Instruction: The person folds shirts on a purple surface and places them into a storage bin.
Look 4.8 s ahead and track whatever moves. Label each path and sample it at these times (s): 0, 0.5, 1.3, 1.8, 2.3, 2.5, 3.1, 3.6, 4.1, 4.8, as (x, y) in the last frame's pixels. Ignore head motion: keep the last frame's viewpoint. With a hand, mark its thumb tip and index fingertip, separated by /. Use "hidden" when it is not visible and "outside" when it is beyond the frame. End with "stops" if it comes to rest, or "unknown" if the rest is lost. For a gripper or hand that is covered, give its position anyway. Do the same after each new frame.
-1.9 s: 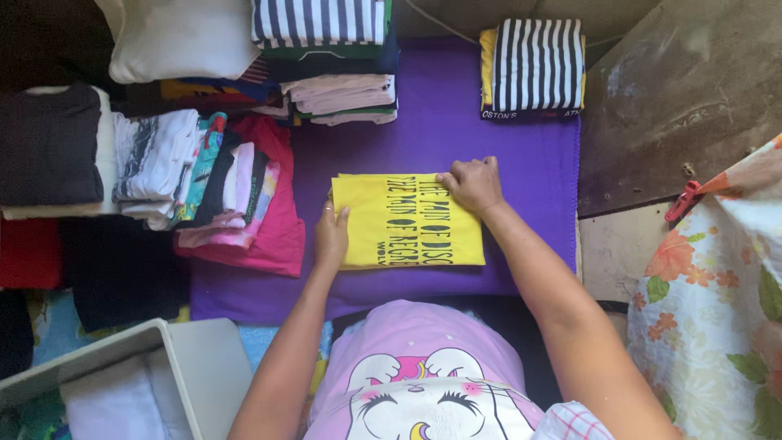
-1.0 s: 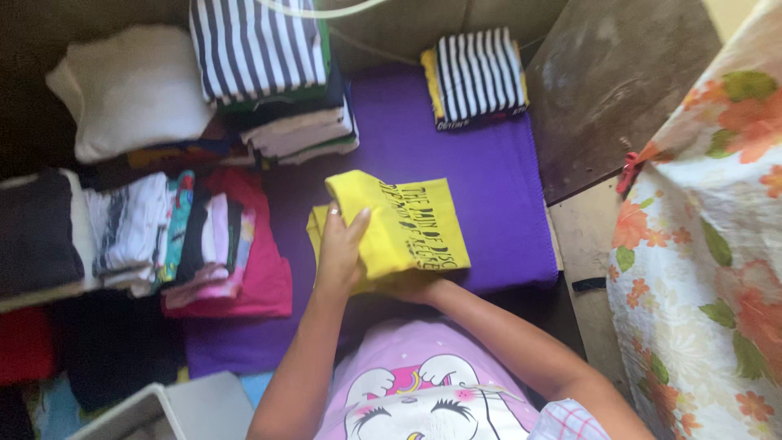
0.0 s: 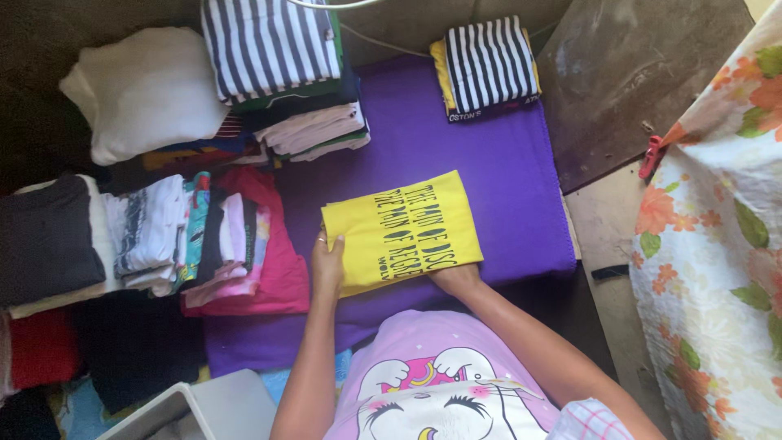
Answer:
yellow shirt with black lettering: (401, 233) (401, 230) (393, 227) (396, 223) (384, 228) (384, 225) (382, 227) (385, 230) (375, 232) (372, 238)
left hand: (341, 236)/(337, 223) (337, 238)/(330, 229) (333, 240)/(322, 220) (370, 214)/(358, 192) (327, 231)/(308, 212) (316, 255)/(306, 255) (323, 276)/(318, 276) (330, 278)/(321, 270) (343, 258)/(341, 242) (339, 229)/(321, 207)
right hand: (419, 255)/(422, 240) (429, 291)/(433, 274) (411, 209)/(427, 177) (401, 209)/(405, 181) (408, 234)/(420, 198) stops

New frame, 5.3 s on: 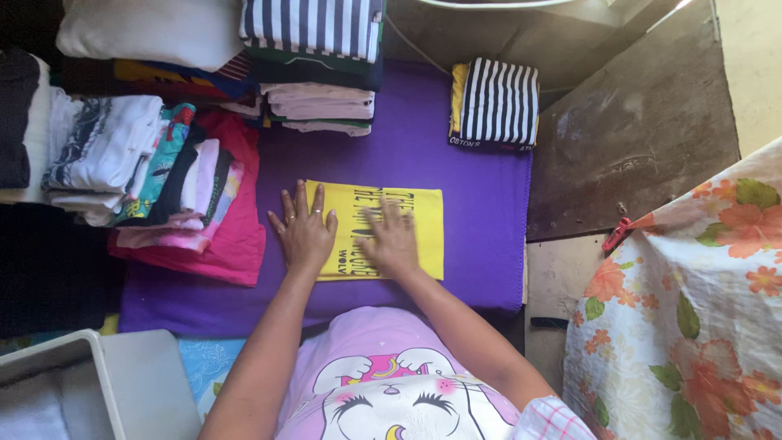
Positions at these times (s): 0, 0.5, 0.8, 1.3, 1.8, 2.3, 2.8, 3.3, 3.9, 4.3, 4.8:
yellow shirt with black lettering: (370, 232) (371, 231) (368, 231) (364, 236) (364, 235) (366, 233) (366, 230) (369, 225) (372, 222) (354, 226) (365, 224)
left hand: (332, 214)/(319, 186) (336, 213)/(321, 187) (399, 232)/(400, 207) (348, 216)/(335, 191) (344, 215)/(330, 191) (342, 213)/(330, 189) (360, 225)/(356, 201) (361, 214)/(345, 188) (388, 213)/(400, 200) (314, 237)/(335, 229) (341, 243)/(340, 233)
right hand: (360, 239)/(370, 206) (434, 231)/(451, 210) (417, 237)/(432, 216) (416, 238)/(428, 218) (421, 197)/(433, 191) (425, 195)/(439, 201) (368, 228)/(368, 203) (434, 222)/(458, 201) (402, 216)/(401, 193) (335, 231)/(337, 206) (349, 238)/(349, 205)

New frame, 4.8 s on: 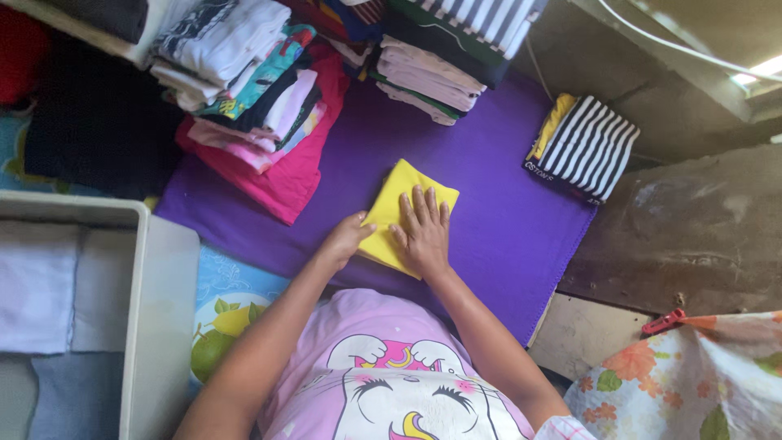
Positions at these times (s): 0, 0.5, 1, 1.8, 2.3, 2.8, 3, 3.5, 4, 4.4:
yellow shirt with black lettering: (408, 218) (406, 221) (396, 222) (443, 234) (445, 241) (441, 232) (425, 225) (411, 218) stops
left hand: (375, 225)/(375, 216) (376, 248)/(380, 234) (389, 250)/(389, 234) (424, 224)/(433, 199) (420, 213)/(413, 181) (472, 274)/(471, 237) (435, 226)/(449, 217) (379, 237)/(383, 230) (376, 235)/(382, 233) (371, 228)/(381, 231)
right hand: (392, 225)/(405, 194) (394, 237)/(404, 206) (430, 185)/(436, 165) (443, 240)/(460, 219) (491, 249)/(520, 240) (494, 253)/(495, 239) (459, 236)/(467, 214) (385, 218)/(398, 193) (394, 216)/(406, 181) (375, 246)/(379, 209)

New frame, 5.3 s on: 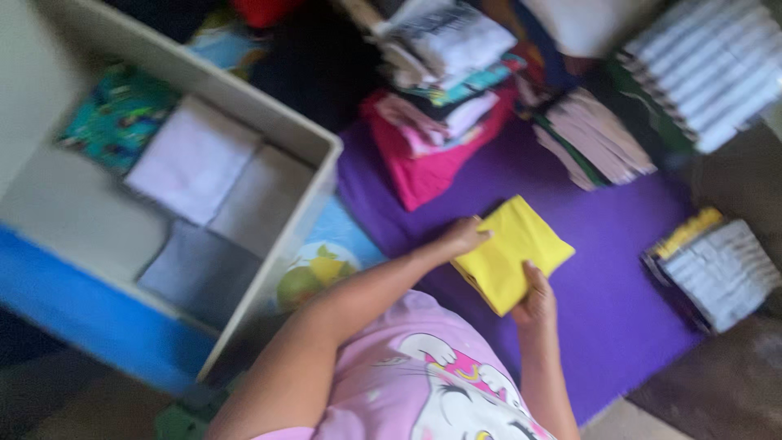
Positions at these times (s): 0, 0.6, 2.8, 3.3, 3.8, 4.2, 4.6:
yellow shirt with black lettering: (511, 254) (337, 176) hidden hidden hidden hidden hidden
navy and white striped tank top: (709, 67) hidden (729, 135) (743, 141) (557, 381) (578, 384) (614, 318)
left hand: (493, 234)/(481, 227) (349, 176)/(365, 154) unknown
right hand: (529, 263)/(521, 252) (451, 210)/(436, 175) (762, 203)/(759, 213) (775, 212)/(768, 227) (689, 386)/(711, 393) outside outside

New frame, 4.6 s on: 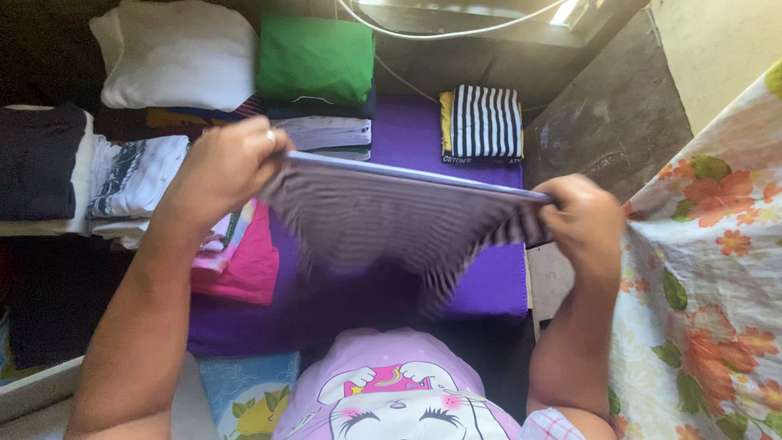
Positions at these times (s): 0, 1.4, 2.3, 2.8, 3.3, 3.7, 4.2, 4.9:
navy and white striped tank top: (397, 220) (394, 219) (414, 217) (418, 227) (417, 211) (416, 210) (467, 202) (563, 175)
left hand: (284, 161)/(288, 153) (300, 244)/(295, 234) (350, 248)/(349, 240) (326, 304)/(327, 302) (333, 226)/(331, 219) (323, 227)/(317, 226) (277, 115)/(261, 100) (389, 68)/(391, 68)
right hand: (547, 206)/(538, 191) (448, 212)/(457, 208) (446, 313)/(446, 306) (481, 351)/(475, 345) (483, 272)/(485, 264) (468, 295)/(480, 290) (658, 258)/(687, 236) (661, 288)/(708, 287)

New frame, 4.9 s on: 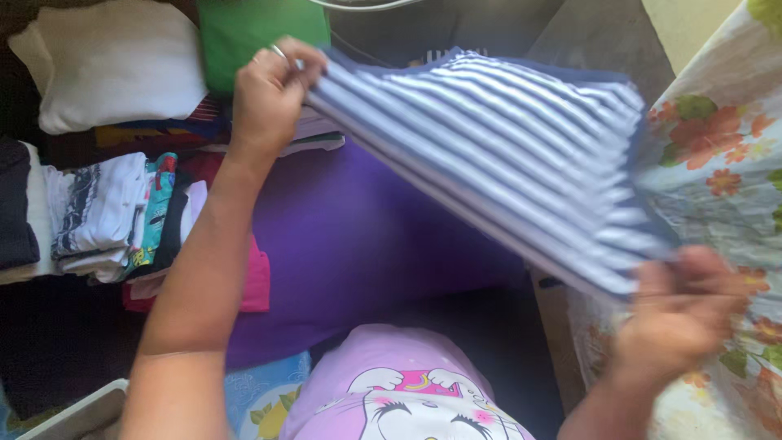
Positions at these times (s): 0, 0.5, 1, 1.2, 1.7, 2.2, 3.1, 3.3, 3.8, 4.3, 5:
navy and white striped tank top: (513, 159) (399, 202) (389, 193) (381, 195) (373, 205) (350, 212) (344, 201) (337, 200) (339, 210) (345, 211) (353, 217)
left hand: (314, 71)/(315, 71) (288, 194)/(291, 191) (376, 220)/(366, 200) (395, 263)/(387, 235) (383, 272)/(382, 244) (370, 298)/(384, 279) (331, 261)/(341, 252) (329, 254)/(327, 249) (304, 263)/(312, 270) (334, 275)/(321, 255) (348, 267)/(336, 242)
right hand: (632, 260)/(678, 255) (434, 299)/(435, 287) (408, 228)/(407, 214) (381, 223)/(388, 197) (380, 178)/(384, 153) (434, 207)/(444, 189) (433, 164)/(428, 156) (410, 162)/(413, 154) (415, 198)/(436, 193) (382, 233)/(387, 212) (406, 208)/(405, 187)

